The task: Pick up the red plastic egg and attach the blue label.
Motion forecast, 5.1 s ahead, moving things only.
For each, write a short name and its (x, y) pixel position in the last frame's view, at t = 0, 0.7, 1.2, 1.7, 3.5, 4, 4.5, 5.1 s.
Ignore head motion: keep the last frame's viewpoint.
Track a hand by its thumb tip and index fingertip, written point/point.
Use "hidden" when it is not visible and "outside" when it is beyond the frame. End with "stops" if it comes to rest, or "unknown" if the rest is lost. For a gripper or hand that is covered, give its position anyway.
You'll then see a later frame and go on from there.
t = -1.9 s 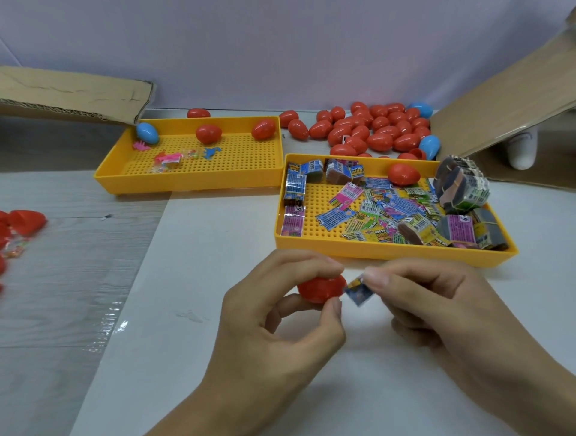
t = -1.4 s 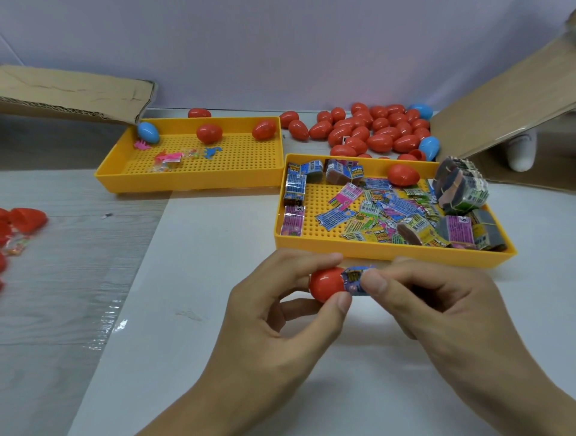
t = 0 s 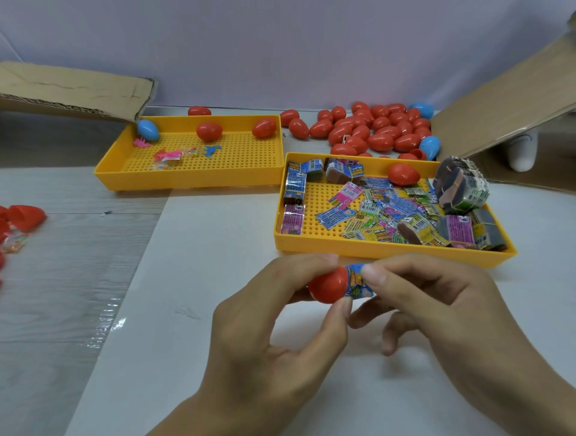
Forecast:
red plastic egg: (328, 284) (318, 275) (338, 291) (343, 291) (351, 283) hidden hidden (335, 284)
blue label sleeve: (359, 280) (344, 271) (359, 289) (366, 294) (374, 290) hidden hidden (344, 283)
left hand: (343, 298)/(334, 258) (336, 288)/(324, 251) (353, 304)/(349, 260) (354, 301)/(342, 256) unknown
right hand: (368, 271)/(353, 280) (356, 284)/(347, 264) (368, 284)/(343, 291) (365, 290)/(349, 297) (386, 269)/(327, 283) unknown

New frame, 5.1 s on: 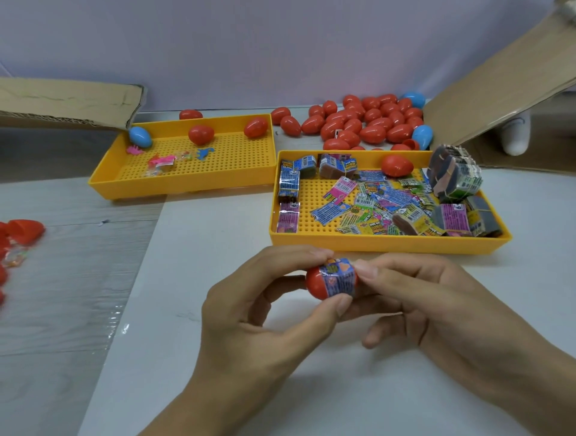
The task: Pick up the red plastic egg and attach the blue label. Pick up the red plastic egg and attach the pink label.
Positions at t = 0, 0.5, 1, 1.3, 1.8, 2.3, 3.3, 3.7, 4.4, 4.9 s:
red plastic egg: (329, 280) (338, 263) outside hidden hidden hidden hidden hidden hidden hidden
blue label sleeve: (338, 278) (338, 263) outside hidden hidden hidden hidden hidden hidden hidden
red plastic egg: (336, 145) (336, 145) (336, 145) (336, 145) (336, 145) (336, 145) (336, 145) (336, 145) (351, 182) (374, 236)
pink label sleeve: (340, 190) (340, 190) (340, 190) (340, 190) (340, 190) (340, 190) (335, 198) (366, 232) (342, 214) (342, 214)
left hand: (340, 296)/(327, 252) (335, 291)/(317, 229) (336, 296)/(335, 277) (322, 287)/(322, 274) (297, 230)/(297, 221) (321, 165)/(314, 148) (349, 199)/(335, 205) (366, 228)/(366, 222) (348, 138)/(329, 136) (398, 256)/(390, 214)
right hand: (367, 276)/(338, 293) (363, 277)/(359, 237) outside outside (339, 240)/(318, 274) (344, 236)/(323, 268) (352, 230)/(329, 263) (370, 215)/(365, 245) (376, 206)/(397, 174) (403, 196)/(397, 260)

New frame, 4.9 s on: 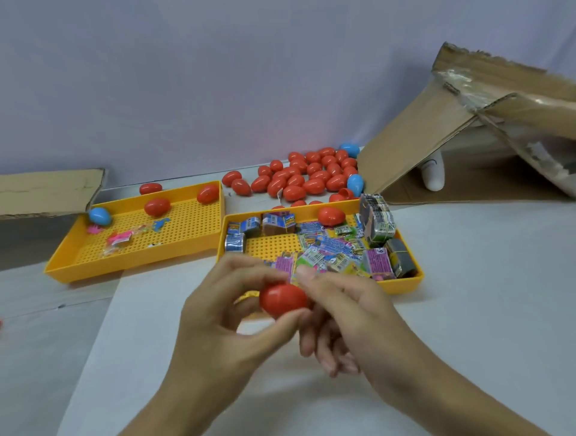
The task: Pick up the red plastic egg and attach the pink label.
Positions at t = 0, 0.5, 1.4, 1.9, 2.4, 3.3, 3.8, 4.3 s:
red plastic egg: (284, 300) (274, 321) (267, 317) (269, 332) (263, 325) (206, 313) (207, 351) (234, 360)
pink label sleeve: (284, 267) (284, 267) (284, 267) (284, 267) (284, 267) (288, 314) (290, 350) (294, 335)
blue label sleeve: (263, 275) (263, 275) (263, 275) (263, 275) (263, 275) (260, 287) (254, 313) (183, 342)
left hand: (305, 317)/(291, 281) (250, 318)/(262, 327) (258, 342)/(256, 302) (244, 307)/(256, 352) (261, 335)/(266, 310) (202, 316)/(207, 297) (236, 345)/(251, 332) (276, 348)/(275, 350)
right hand: (298, 265)/(302, 322) (274, 307)/(281, 341) (275, 339)/(271, 305) (275, 313)/(279, 344) (268, 317)/(275, 327) (261, 297)/(269, 296) (269, 338)/(274, 312) (278, 330)/(279, 309)

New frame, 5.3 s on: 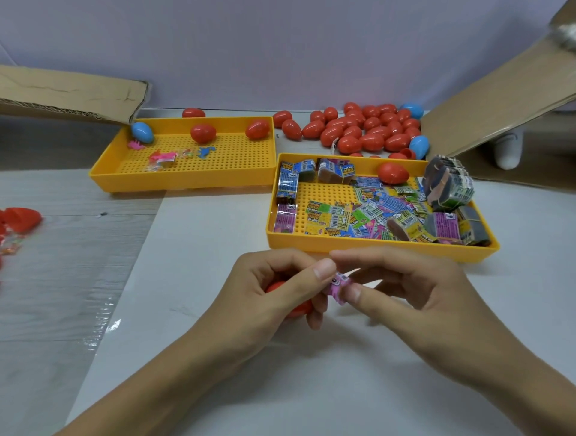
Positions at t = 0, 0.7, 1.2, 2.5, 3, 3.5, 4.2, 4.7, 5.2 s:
red plastic egg: (290, 298) (288, 292) (288, 289) hidden (304, 283) (281, 284) (291, 286) (314, 263) (319, 272)
pink label sleeve: (338, 287) (351, 261) (347, 265) (343, 307) (339, 286) (343, 277) (354, 283) (358, 268) (351, 268)
left hand: (332, 265)/(331, 296) (351, 295)/(341, 269) (349, 289)/(338, 273) (335, 274)/(341, 316) (336, 306)/(339, 272) (328, 268)/(325, 267) (330, 289)/(331, 265) (335, 275)/(323, 242) (344, 288)/(336, 240)
right hand: (343, 290)/(325, 256) (339, 296)/(341, 266) (344, 280)/(363, 259) (361, 314)/(358, 315) (364, 321)/(360, 309) (361, 297)/(346, 310) (357, 286)/(350, 290) (369, 259)/(348, 266) (364, 270)/(344, 273)

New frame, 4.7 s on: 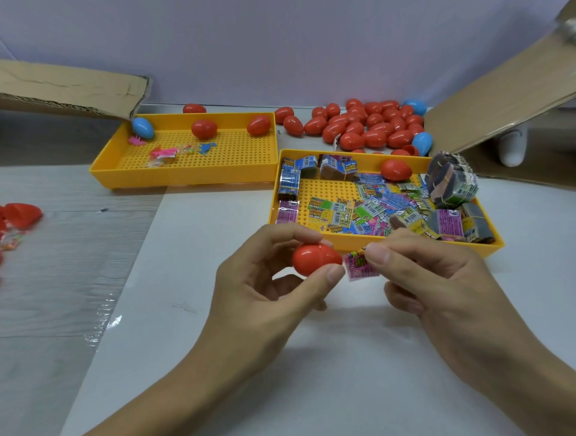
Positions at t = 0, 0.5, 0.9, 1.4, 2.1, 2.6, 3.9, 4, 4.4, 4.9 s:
red plastic egg: (317, 260) (322, 269) (322, 270) (322, 269) (327, 272) (322, 271) (325, 269) (328, 269) stops
pink label sleeve: (362, 265) (354, 265) (351, 265) (351, 268) (350, 269) (353, 276) (354, 262) (356, 259) (356, 265) (357, 266)
left hand: (338, 272)/(326, 239) (347, 285)/(339, 237) (346, 285)/(340, 244) (339, 279)/(333, 234) (332, 276)/(342, 250) (339, 278)/(328, 242) (337, 278)/(336, 238) (335, 281)/(337, 239) (330, 279)/(337, 241) (343, 284)/(335, 243)
right hand: (374, 256)/(351, 263) (368, 267)/(347, 270) (355, 277)/(351, 281) (367, 239)/(336, 270) (371, 284)/(340, 273) (379, 295)/(348, 291) (363, 265)/(348, 288) (350, 270)/(348, 277) (364, 268)/(346, 283) (362, 267)/(344, 281)

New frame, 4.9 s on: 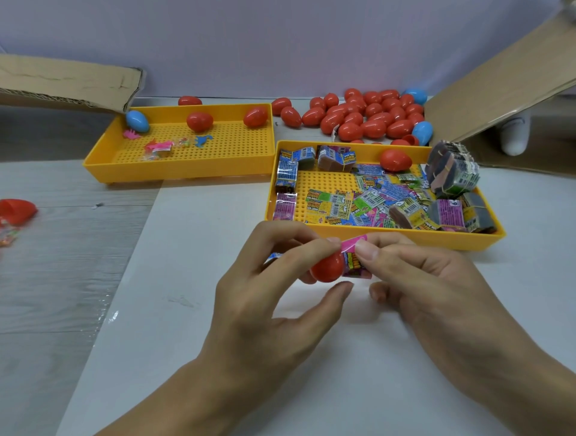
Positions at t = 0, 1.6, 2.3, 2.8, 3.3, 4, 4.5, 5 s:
red plastic egg: (328, 265) hidden hidden hidden (355, 267) (351, 255) (348, 256) outside
pink label sleeve: (355, 257) (370, 279) hidden hidden (368, 270) (363, 260) (352, 255) outside
right hand: (360, 257)/(342, 272) (368, 270)/(356, 272) unknown

